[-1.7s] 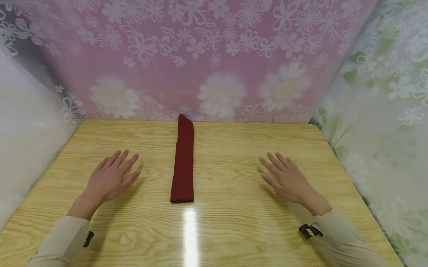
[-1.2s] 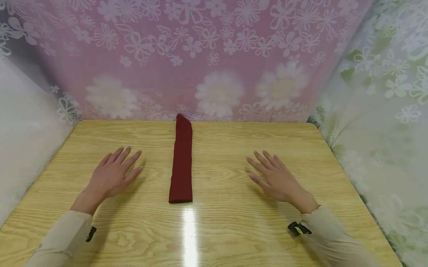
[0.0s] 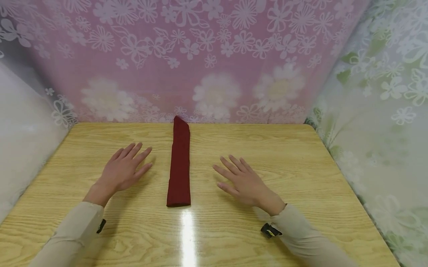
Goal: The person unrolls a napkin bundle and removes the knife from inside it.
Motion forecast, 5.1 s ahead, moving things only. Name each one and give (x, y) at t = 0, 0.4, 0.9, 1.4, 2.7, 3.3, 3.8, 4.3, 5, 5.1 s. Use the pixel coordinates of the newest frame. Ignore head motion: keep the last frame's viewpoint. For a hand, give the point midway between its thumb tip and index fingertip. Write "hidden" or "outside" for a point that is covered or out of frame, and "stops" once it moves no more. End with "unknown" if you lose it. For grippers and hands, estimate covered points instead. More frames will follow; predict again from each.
right hand: (221, 175) (212, 178) (203, 180) (197, 182) (189, 183) (186, 184) stops

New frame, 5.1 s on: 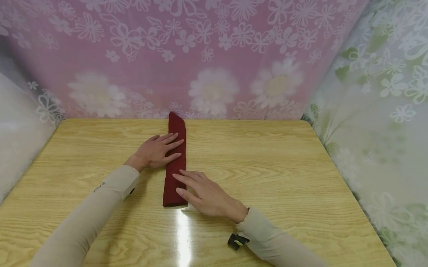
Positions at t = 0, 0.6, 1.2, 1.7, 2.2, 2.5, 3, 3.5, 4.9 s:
right hand: (181, 182) (175, 187) (171, 197) (170, 200) (170, 200) (169, 200) (170, 200) (171, 200) (174, 198)

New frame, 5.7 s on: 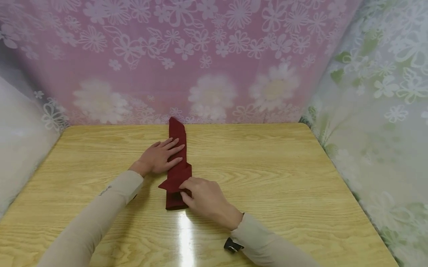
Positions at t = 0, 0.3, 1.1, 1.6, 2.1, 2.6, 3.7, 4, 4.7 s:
dark red cloth napkin: (179, 168) (179, 168) (183, 174) stops
right hand: (186, 191) (198, 188) (224, 190) (229, 194) (230, 193) (229, 188) (218, 187) (218, 188) unknown

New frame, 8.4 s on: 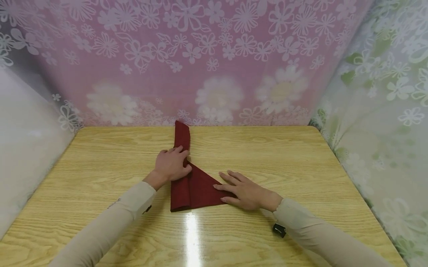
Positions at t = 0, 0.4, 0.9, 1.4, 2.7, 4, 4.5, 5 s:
dark red cloth napkin: (187, 179) (186, 179) (185, 178) (182, 178) (178, 178) stops
left hand: (193, 162) (191, 159) (187, 158) (178, 159) (170, 160) (181, 165) (180, 166) (177, 166)

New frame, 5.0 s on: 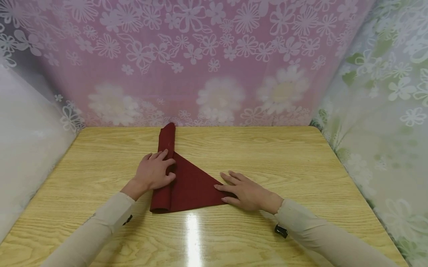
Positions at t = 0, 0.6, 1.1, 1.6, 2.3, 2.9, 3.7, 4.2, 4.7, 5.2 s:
dark red cloth napkin: (179, 179) (176, 179) (174, 178) (174, 178) (174, 178) (173, 178) (171, 178) (167, 179) stops
left hand: (179, 166) (172, 167) (167, 168) unknown

